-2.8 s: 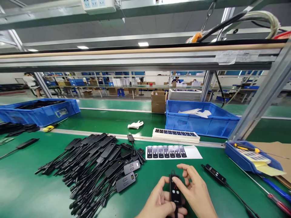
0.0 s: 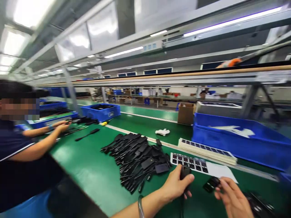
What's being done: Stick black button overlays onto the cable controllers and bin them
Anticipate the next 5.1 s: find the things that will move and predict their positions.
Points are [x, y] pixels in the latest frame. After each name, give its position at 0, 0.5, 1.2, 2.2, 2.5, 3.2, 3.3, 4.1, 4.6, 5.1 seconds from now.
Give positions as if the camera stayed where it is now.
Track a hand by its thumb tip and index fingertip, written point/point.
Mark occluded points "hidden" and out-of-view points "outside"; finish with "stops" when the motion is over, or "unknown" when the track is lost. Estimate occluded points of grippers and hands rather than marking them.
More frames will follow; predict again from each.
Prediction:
black cable controller: [185, 176] [199, 188] [205, 195] [204, 195] [200, 191] [199, 193] [199, 194] [198, 197] [199, 196] [198, 192]
black button overlay: hidden [211, 187] [207, 188] [205, 190] [201, 186] [200, 190] [200, 191] [199, 194] [200, 193] [198, 188]
left hand: [194, 176]/[188, 175] [206, 202]/[199, 181] [211, 211]/[204, 189] [213, 206]/[202, 191] [199, 183]/[199, 187] [197, 181]/[198, 185] [196, 180]/[197, 186] [195, 185]/[195, 196] [193, 187]/[196, 193] [202, 196]/[198, 190]

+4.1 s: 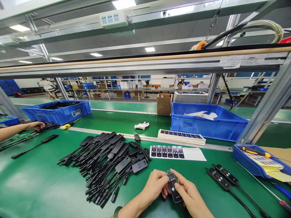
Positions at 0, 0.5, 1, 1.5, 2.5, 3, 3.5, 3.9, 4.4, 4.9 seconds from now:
black cable controller: [175, 187] [175, 186] [174, 182] [197, 176] [226, 180] stops
black cable controller: [137, 138] [137, 138] [137, 138] [137, 138] [137, 138] [145, 133] [172, 173] [178, 183] [181, 185] [181, 186]
black button overlay: [175, 187] [175, 186] [174, 180] [197, 176] [215, 178] [224, 179] stops
black button overlay: [181, 153] [181, 153] [181, 153] [181, 153] [188, 154] [188, 162] [192, 170] [185, 181] [182, 183] [182, 184]
left hand: [171, 177]/[171, 187] [169, 179]/[172, 185] [177, 186]/[175, 180] [168, 175]/[171, 162] [156, 156]/[158, 147] [149, 138]/[147, 135] [179, 182]/[174, 174] [183, 201]/[180, 180] [186, 199]/[182, 181] [187, 198]/[182, 184]
right hand: [174, 181]/[169, 169] [176, 180]/[170, 168] [175, 182]/[171, 166] [206, 184]/[194, 167] [197, 153]/[196, 153] [195, 161]/[194, 162] [199, 163]/[198, 167] [186, 169]/[188, 173] [183, 172]/[185, 178] [182, 172]/[185, 178]

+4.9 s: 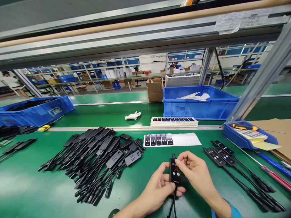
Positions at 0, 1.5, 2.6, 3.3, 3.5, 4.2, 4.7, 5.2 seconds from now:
black cable controller: [175, 171] [202, 153] [210, 157] stops
black cable controller: [140, 143] [140, 143] [140, 143] [136, 131] [161, 154] [172, 170] [177, 171] [178, 172]
black button overlay: [176, 171] hidden [210, 157] stops
black button overlay: [170, 140] [170, 140] [172, 133] [175, 153] [182, 154] [181, 169] [178, 171] [179, 171]
left hand: [181, 184]/[176, 169] [166, 160]/[165, 148] [167, 162]/[161, 146] [144, 134]/[141, 133] [165, 156]/[164, 153] [183, 186]/[174, 166] [184, 190]/[178, 169] [186, 185]/[179, 170]
right hand: [175, 159]/[179, 164] [206, 158]/[200, 147] [176, 129]/[176, 131] [183, 151]/[183, 151] [190, 149]/[188, 149] [181, 156]/[183, 159] [178, 160]/[179, 163] [178, 161]/[180, 164]

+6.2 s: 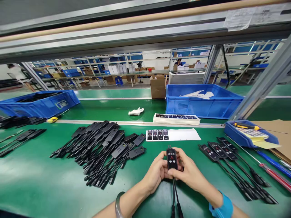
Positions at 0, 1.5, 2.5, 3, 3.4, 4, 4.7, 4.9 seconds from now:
black cable controller: [172, 161] [206, 156] stops
black cable controller: [136, 153] [136, 153] [165, 154] [172, 158] stops
black button overlay: [172, 160] [204, 154] stops
black button overlay: [165, 134] [167, 132] [175, 151] [173, 158] [173, 158] [175, 161] [174, 161] [172, 159]
left hand: [170, 162]/[173, 157] [163, 153]/[159, 142] [171, 163]/[170, 152] [175, 176]/[173, 157] [178, 172]/[175, 158] [179, 172]/[176, 158] [179, 172]/[176, 159] [177, 170]/[175, 159]
right hand: [169, 169]/[170, 150] [171, 126]/[171, 129] [181, 144]/[180, 147] [174, 150]/[175, 152] [173, 150]/[175, 152] [173, 150]/[176, 153] [173, 149]/[176, 146] [171, 152]/[175, 146]

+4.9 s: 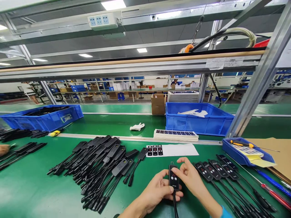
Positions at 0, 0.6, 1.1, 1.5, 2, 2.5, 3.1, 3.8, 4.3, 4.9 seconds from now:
black cable controller: [174, 178] [169, 176] [183, 172] [187, 172] [193, 172] [199, 172] stops
black cable controller: [143, 154] [143, 154] [143, 154] [143, 154] [144, 155] [145, 155] [171, 176] [174, 179] [174, 179] [170, 176]
black button overlay: [174, 177] [169, 173] hidden hidden hidden hidden hidden hidden hidden [198, 172]
black button overlay: [160, 150] [160, 150] [160, 150] [160, 150] [168, 152] [173, 166] [174, 175] [175, 176] [175, 177] [170, 174]
left hand: [178, 188]/[177, 177] [172, 171]/[171, 171] [163, 168]/[165, 162] [157, 169]/[157, 158] [145, 159]/[147, 150] [146, 160]/[144, 153] [177, 191]/[174, 172] [178, 189]/[176, 173] [178, 191]/[177, 174] [169, 174]/[172, 172]
right hand: [172, 169]/[176, 163] [170, 171]/[164, 163] [191, 176]/[182, 163] [169, 152]/[165, 151] [175, 149]/[174, 151] [179, 162]/[180, 165] [176, 165]/[178, 168] [175, 168]/[177, 169] [175, 167]/[178, 170] [167, 180]/[168, 164]

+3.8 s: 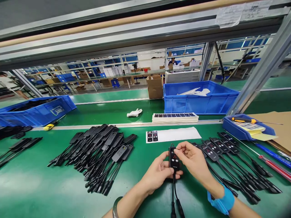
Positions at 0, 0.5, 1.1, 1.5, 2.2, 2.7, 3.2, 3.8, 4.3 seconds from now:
black cable controller: [130, 139] [130, 139] [130, 139] [130, 139] [130, 139] [130, 139] [130, 127] [170, 154] [174, 158]
black button overlay: [175, 158] [175, 158] [169, 156] [168, 156] hidden hidden hidden hidden hidden
black button overlay: [155, 136] [155, 136] [155, 136] [155, 136] [155, 136] [158, 132] [170, 154] [177, 154] [175, 157]
left hand: [179, 170]/[176, 154] [179, 171]/[177, 155] [168, 156]/[172, 154] [170, 153]/[171, 151] [149, 152]/[151, 140] [143, 148]/[143, 134] [130, 132]/[125, 126] [175, 166]/[174, 153] [179, 171]/[177, 155]
right hand: [174, 150]/[177, 151] [175, 149]/[178, 151] [167, 162]/[167, 146] [170, 154]/[165, 145] [168, 140]/[162, 135] [163, 130]/[164, 132] [174, 147]/[175, 149] [179, 143]/[181, 146] [175, 147]/[176, 151]

